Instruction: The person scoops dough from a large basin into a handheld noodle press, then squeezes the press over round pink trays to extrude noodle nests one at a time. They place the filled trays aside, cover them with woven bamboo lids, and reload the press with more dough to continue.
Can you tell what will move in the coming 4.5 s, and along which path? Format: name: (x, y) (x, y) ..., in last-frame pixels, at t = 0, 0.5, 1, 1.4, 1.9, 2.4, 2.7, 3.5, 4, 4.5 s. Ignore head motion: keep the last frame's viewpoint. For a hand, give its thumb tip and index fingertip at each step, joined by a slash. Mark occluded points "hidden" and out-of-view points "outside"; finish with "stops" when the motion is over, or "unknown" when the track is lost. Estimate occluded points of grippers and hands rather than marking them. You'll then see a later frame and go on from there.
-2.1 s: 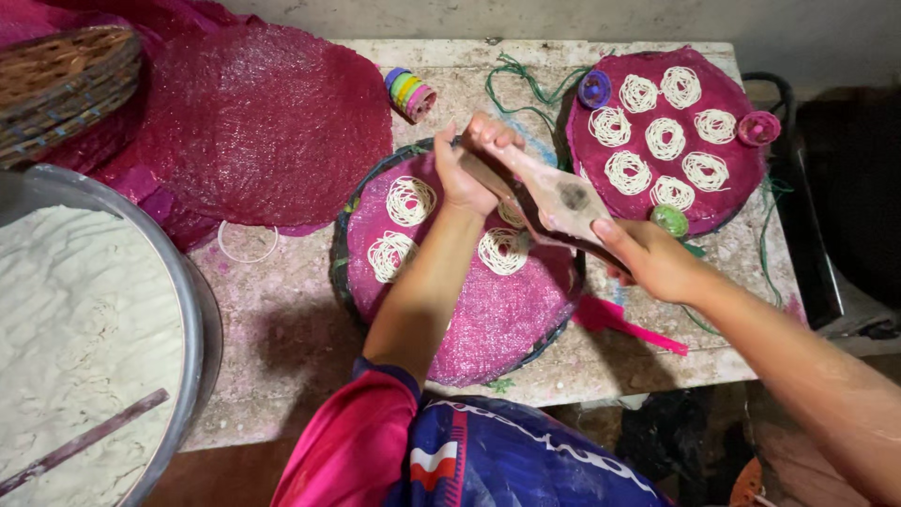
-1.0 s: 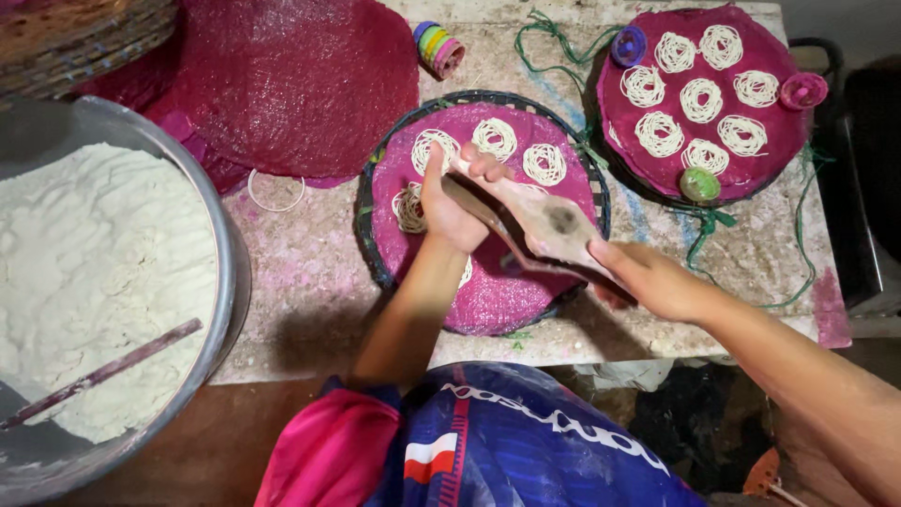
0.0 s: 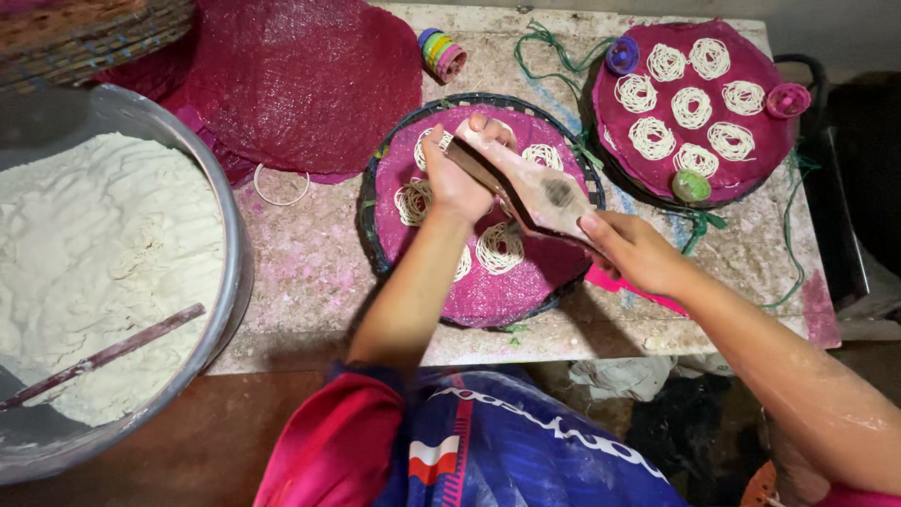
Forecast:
wooden noodle press: (549, 197) (576, 189) (622, 243) (630, 243) (642, 238) (652, 234) (692, 236) (658, 314) (591, 285) (591, 285)
pink mesh liner with noodle nests: (481, 215) (481, 215) (481, 215) (481, 215) (481, 215) (481, 215) (481, 215) (481, 215) (475, 228) (488, 236)
black woven tray: (481, 213) (481, 213) (481, 213) (481, 213) (481, 213) (481, 213) (481, 213) (501, 229) (479, 228) (489, 236)
left hand: (444, 123)/(479, 131) (486, 201)/(490, 195) (519, 150)/(550, 183) (530, 163)/(555, 196) (554, 163)/(577, 190) (578, 209)/(594, 231) (569, 269)/(574, 234) (438, 262)/(425, 246) (406, 239)/(395, 235) (413, 245)/(404, 242)
right hand: (587, 220)/(589, 248) (609, 221)/(605, 245) (665, 264)/(655, 295) (674, 267)/(672, 284) (688, 266)/(687, 270) (697, 267)/(694, 288) (730, 286)/(699, 293) (674, 330)/(705, 321) (579, 225)/(585, 215) (581, 218)/(588, 211)

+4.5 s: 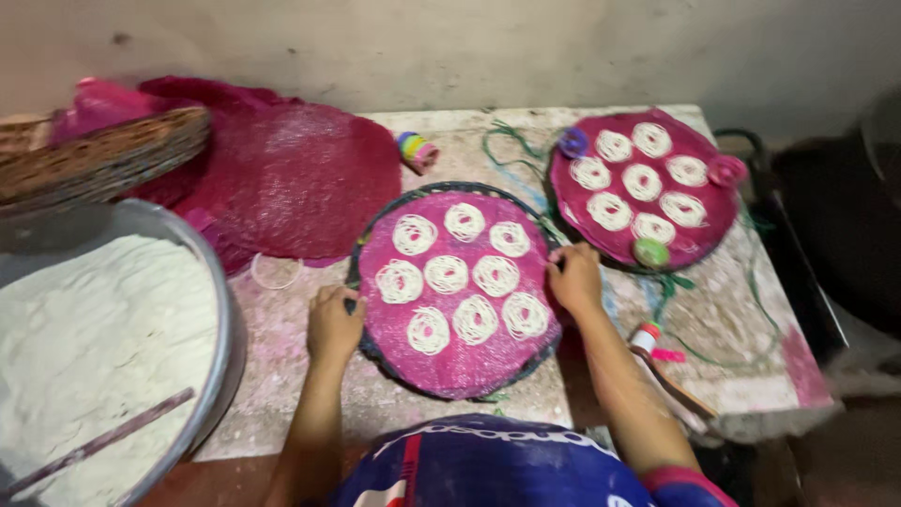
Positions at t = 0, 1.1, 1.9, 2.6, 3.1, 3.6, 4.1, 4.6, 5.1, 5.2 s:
pink mesh liner with noodle nests: (458, 292) (404, 272) (404, 272) (404, 272) (404, 272) (410, 262) (401, 260) (390, 252) (526, 177) (574, 156)
black woven tray: (456, 290) (397, 264) stops
round woven bamboo lid: (99, 152) outside (385, 100) (611, 162) (598, 161) (604, 153) (604, 153) (604, 153) (604, 153) hidden
left hand: (363, 301)/(354, 298) (67, 134)/(55, 129) (336, 202)/(336, 195) (535, 161)/(533, 147) (514, 155)/(501, 155) (304, 240)/(296, 224) (294, 267)/(285, 264) (289, 244)/(276, 246) (427, 117)/(421, 119) (478, 109)/(470, 113)
right hand: (545, 262)/(552, 254) (558, 256)/(561, 252) (619, 193)/(567, 159) (684, 196)/(710, 177) (674, 189)/(711, 178) (528, 245)/(528, 233) (491, 237)/(504, 231) (476, 219)/(480, 222) (628, 135)/(628, 132) (672, 117)/(673, 115)

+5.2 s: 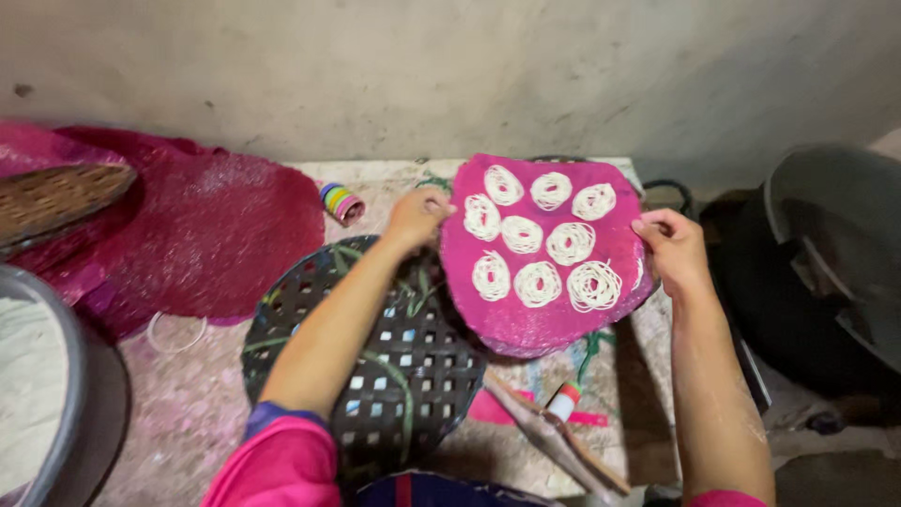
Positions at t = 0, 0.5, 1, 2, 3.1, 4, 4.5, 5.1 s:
wooden noodle press: (546, 430) (546, 430) (546, 430) (546, 430) (546, 430) (546, 430) (546, 430) (513, 396)
pink mesh liner with noodle nests: (546, 251) (535, 219) stops
black woven tray: (366, 352) (366, 352) (361, 354) (365, 342) (356, 303) (333, 317) (309, 316) (283, 320)
stack of small colorful cups: (339, 203) (339, 203) (346, 202) (336, 177) stops
small green cup: hidden hidden hidden (526, 264) hidden (476, 281) stops
small bright pink cup: hidden hidden hidden (535, 256) (477, 153) (391, 172) stops
small maroon cup: (351, 211) (351, 211) (353, 210) (559, 259) (490, 149) hidden hidden (556, 208)
dark red mesh liner: (214, 237) (214, 237) (214, 237) (214, 237) (214, 237) (214, 237) (227, 209) (205, 199)
left hand: (455, 207)/(448, 209) (455, 213)/(450, 198) (251, 356)/(245, 337) (273, 351)/(272, 331) (286, 305)/(283, 285) (92, 292)/(78, 274) (250, 274)/(245, 245) (199, 203)/(207, 202)
right hand: (634, 221)/(635, 218) (651, 211)/(661, 196) (327, 220)/(350, 175) (539, 278)/(553, 260) (477, 166)/(498, 141) (418, 279)/(419, 256) (389, 365)/(389, 340) (543, 438)/(565, 408)

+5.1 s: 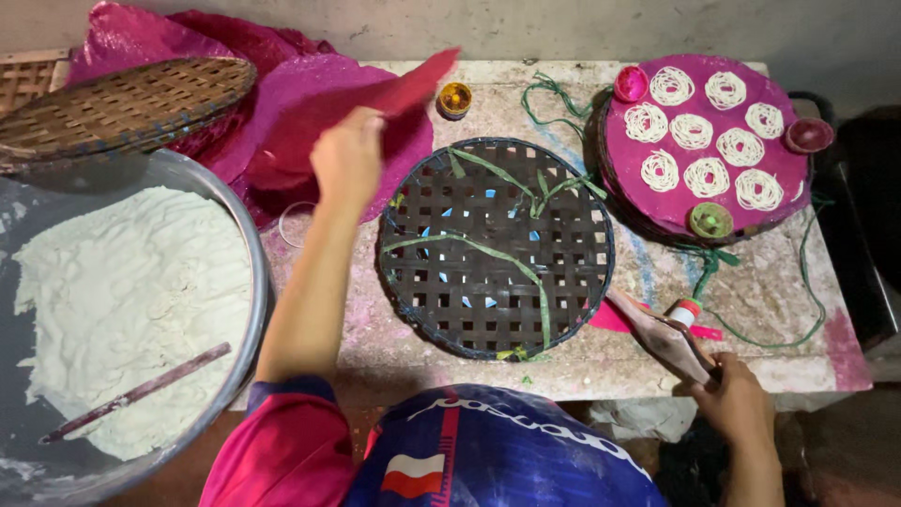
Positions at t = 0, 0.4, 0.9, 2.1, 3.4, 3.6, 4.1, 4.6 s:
wooden noodle press: (667, 342) (753, 348) (739, 298) (672, 275) outside outside outside outside
dark red mesh liner: (352, 120) (479, 210) (479, 196) outside stops
dark red mesh liner: hidden hidden (497, 270) (480, 241) outside stops
long wooden dough spatula: (138, 392) (138, 392) (138, 392) (138, 392) (138, 392) (41, 338) outside outside
left hand: (378, 124)/(380, 123) (518, 282)/(520, 276) (426, 199)/(421, 195) (536, 297)/(543, 265) outside outside outside outside
right hand: (691, 384)/(718, 357) (747, 389)/(777, 395) (718, 340)/(730, 340) (655, 315)/(665, 305) outside (81, 329)/(74, 310) outside outside

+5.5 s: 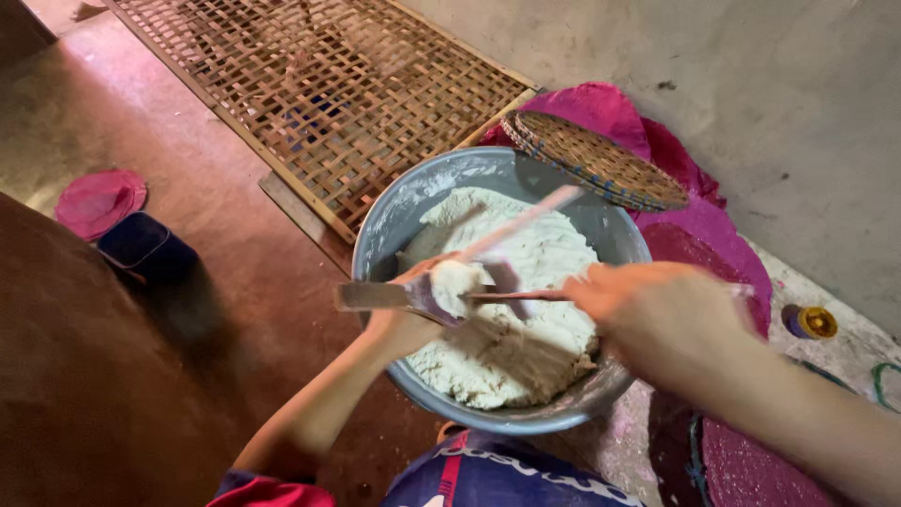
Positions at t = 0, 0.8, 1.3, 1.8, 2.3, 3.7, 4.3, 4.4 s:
wooden noodle press: (439, 289) (425, 275) (436, 289) (431, 287) (436, 290) (426, 218) (690, 419) (755, 455)
long wooden dough spatula: (563, 294) (560, 281) (562, 288) (557, 264) (549, 292) (494, 302) (482, 337) (480, 343)
left hand: (465, 310)/(468, 273) (455, 291)/(447, 246) (467, 314)/(460, 250) (456, 289)/(454, 249) (460, 309)/(449, 259) (433, 233)/(398, 175) (674, 449)/(684, 384) (721, 470)/(729, 439)
right hand: (605, 324)/(573, 302) (623, 318)/(591, 297) (599, 306)/(582, 295) (615, 302)/(595, 285) (563, 309)/(552, 293) (510, 320)/(493, 288) outside/(802, 337) outside

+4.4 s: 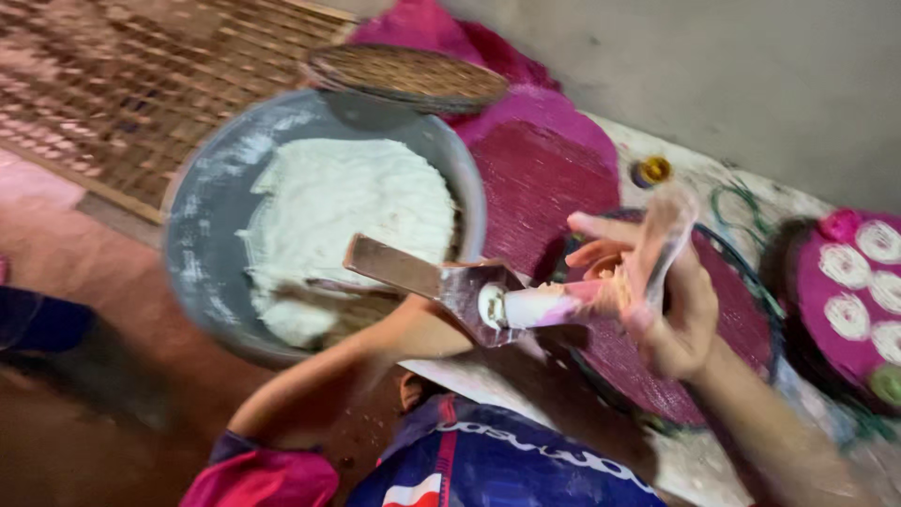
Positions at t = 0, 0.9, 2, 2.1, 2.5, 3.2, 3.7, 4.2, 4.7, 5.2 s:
wooden noodle press: (521, 303) (710, 333) (707, 308) (706, 296) (696, 302) (700, 270) (683, 247) (684, 238) (681, 242) (712, 237)
left hand: (520, 328)/(526, 298) (614, 247)/(658, 216) (608, 223)/(625, 222) (615, 209)/(631, 213) (605, 262)/(623, 280) (595, 175)/(630, 191) (587, 170)/(609, 183) (590, 162)/(616, 171) (596, 229)/(604, 225) (618, 148)/(655, 160)
right hand: (628, 312)/(633, 216) (758, 366)/(696, 392) (743, 333)/(732, 381) (745, 327)/(732, 364) (739, 327)/(708, 340) (735, 295)/(703, 334) (714, 270)/(710, 305) (717, 263)/(710, 291) (714, 264)/(697, 282) (744, 258)/(716, 293)

